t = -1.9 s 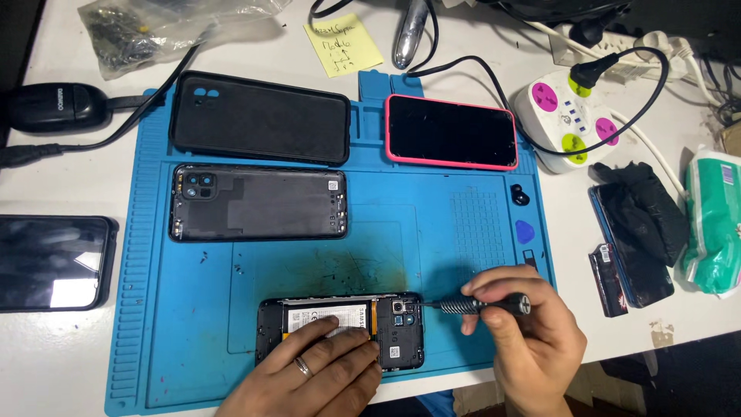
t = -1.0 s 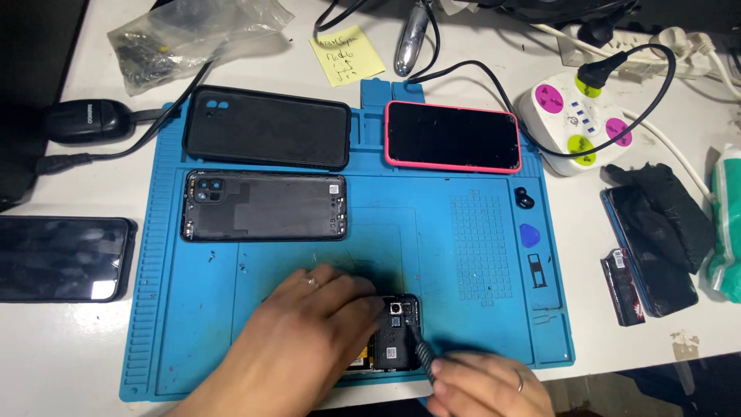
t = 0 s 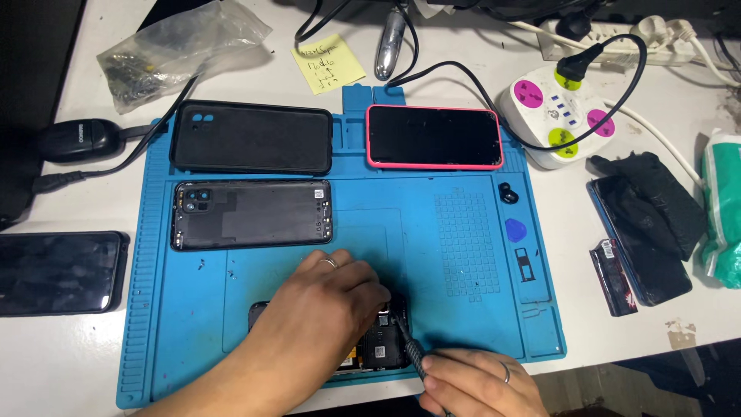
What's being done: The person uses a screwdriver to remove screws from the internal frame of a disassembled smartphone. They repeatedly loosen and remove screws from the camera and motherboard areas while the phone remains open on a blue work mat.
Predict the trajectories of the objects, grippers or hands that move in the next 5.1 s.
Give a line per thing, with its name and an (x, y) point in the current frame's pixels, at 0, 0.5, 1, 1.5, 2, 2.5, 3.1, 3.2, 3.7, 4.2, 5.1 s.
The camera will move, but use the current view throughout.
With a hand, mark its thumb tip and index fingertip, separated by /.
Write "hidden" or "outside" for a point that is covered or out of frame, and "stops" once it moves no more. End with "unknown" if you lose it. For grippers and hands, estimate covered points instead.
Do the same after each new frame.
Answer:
gray precision screwdriver: (421, 365) (422, 363) (423, 363) (423, 362) (430, 367) (438, 364) (478, 350) (478, 350) (485, 350) stops
right hand: (417, 392)/(424, 379) (421, 390)/(424, 376) (423, 394)/(427, 376) (421, 393)/(424, 376) (428, 394)/(435, 374) (444, 393)/(450, 372) (493, 375)/(499, 359) (493, 374)/(498, 357) (498, 371)/(501, 354) (497, 366)/(502, 350) (494, 366)/(500, 352)

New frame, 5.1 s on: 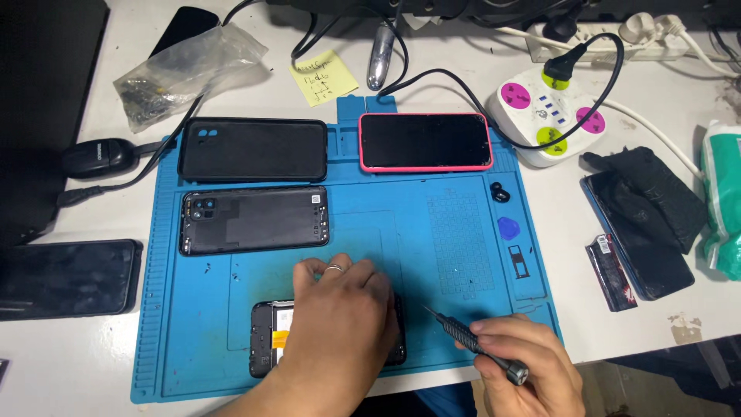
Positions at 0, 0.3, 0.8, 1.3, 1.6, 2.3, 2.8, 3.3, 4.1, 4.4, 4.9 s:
gray precision screwdriver: (470, 339) (471, 342) (444, 312) (449, 317) (449, 317) (445, 317) (444, 317) (437, 319) (448, 323) (461, 322) (468, 325)
left hand: (381, 300)/(375, 309) (371, 312)/(371, 314) (368, 339)/(369, 312) (362, 340)/(366, 309) (362, 339)/(366, 308) (362, 340)/(366, 307) (363, 334)/(367, 307) (363, 329)/(368, 307) (353, 319)/(364, 308) (364, 314)/(370, 308) (366, 302)/(365, 315)
right hand: (480, 356)/(486, 343) (479, 356)/(483, 340) (468, 309)/(458, 306) (471, 313)/(465, 308) (471, 313)/(466, 308) (468, 315)/(463, 309) (467, 316)/(460, 308) (456, 319)/(451, 311) (474, 325)/(463, 314) (492, 322)/(482, 311) (500, 329)/(487, 316)

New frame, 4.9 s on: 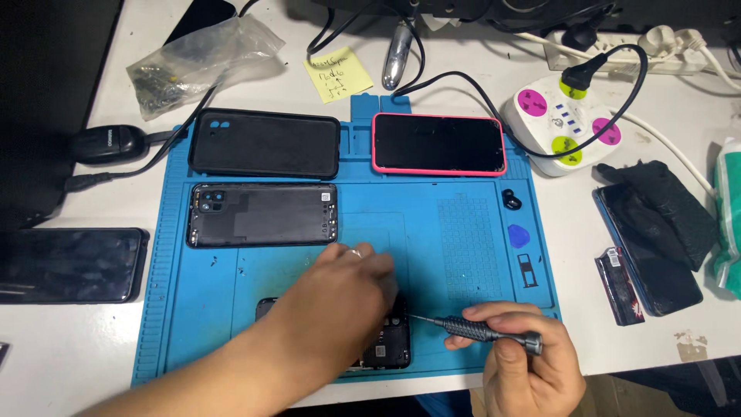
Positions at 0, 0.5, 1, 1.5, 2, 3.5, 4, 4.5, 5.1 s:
left hand: (373, 303)/(372, 316) (377, 311)/(377, 316) (390, 308)/(400, 302) (401, 307)/(406, 303) (391, 312)/(399, 311) (390, 314)/(402, 317) (397, 319)/(404, 313) (395, 312)/(402, 308) (397, 300)/(387, 312)

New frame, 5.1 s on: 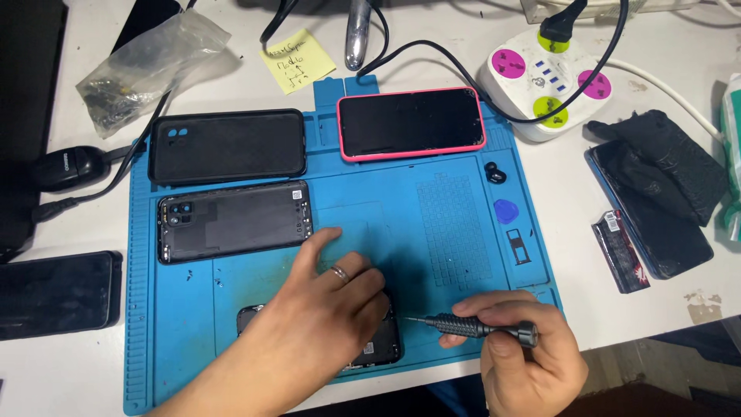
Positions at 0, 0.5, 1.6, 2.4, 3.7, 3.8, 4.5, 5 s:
gray precision screwdriver: (470, 327) (462, 322) (431, 311) (435, 310) (430, 308) (430, 307) (422, 340) (431, 319)
left hand: (374, 296)/(365, 309) (357, 308)/(357, 298) (342, 320)/(360, 301) (347, 324)/(360, 301) stops
right hand: (502, 332)/(489, 315) (491, 324)/(481, 311) (449, 309)/(444, 302) (457, 308)/(450, 301) (449, 304)/(442, 300) (449, 303)/(443, 301) (439, 355)/(439, 334) (449, 322)/(440, 312)

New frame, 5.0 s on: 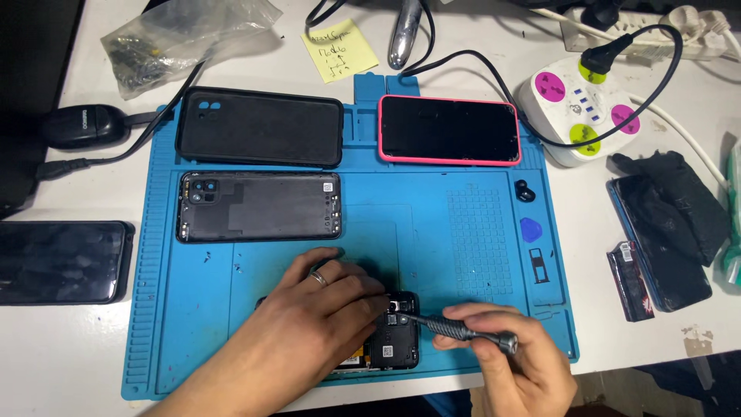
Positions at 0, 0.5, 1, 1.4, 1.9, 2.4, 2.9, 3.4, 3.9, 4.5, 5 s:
gray precision screwdriver: (461, 331) (462, 330) (480, 333) (490, 335) (516, 319) (536, 316) (541, 352) outside (425, 396) (390, 405) (383, 404)
left hand: (379, 325)/(389, 304) (376, 328)/(386, 306) (388, 312)/(386, 311) (399, 314)/(394, 321) (222, 304)/(224, 296) (236, 309)/(234, 306) (325, 342)/(320, 357) (410, 359)/(411, 363) (301, 348)/(310, 326) (273, 339)/(280, 322) (290, 343)/(284, 321)
right hand: (481, 337)/(469, 325) (487, 336)/(474, 326) (513, 338)/(501, 323) (523, 340)/(512, 325) (550, 321)/(540, 308) (573, 322)/(553, 301) (546, 355)/(530, 341) (422, 364)/(432, 357) (396, 375)/(395, 363) (373, 374)/(365, 367) (368, 368)/(360, 363)

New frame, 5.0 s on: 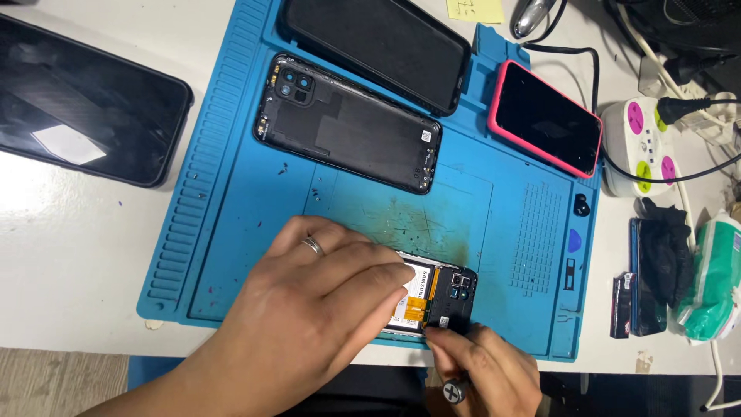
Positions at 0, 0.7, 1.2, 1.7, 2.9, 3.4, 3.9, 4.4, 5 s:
gray precision screwdriver: (450, 374) (445, 389) (443, 381) (528, 354) (581, 353) (574, 366) (573, 369) (596, 385) (598, 379)
left hand: (402, 296)/(405, 272) (398, 296)/(405, 273) (390, 311)/(397, 304) (310, 189)/(303, 196) (455, 310)/(465, 309) (488, 337)/(476, 346) (485, 317)/(493, 326) (506, 313)/(522, 301) (511, 293)/(514, 296)
right hand: (433, 336)/(427, 329) (435, 341)/(434, 325) (449, 336)/(441, 322) (494, 339)/(485, 311) (563, 335)/(551, 316) (556, 337)/(553, 319) (556, 340)/(552, 324) (587, 386)/(560, 333) (605, 385)/(563, 338)

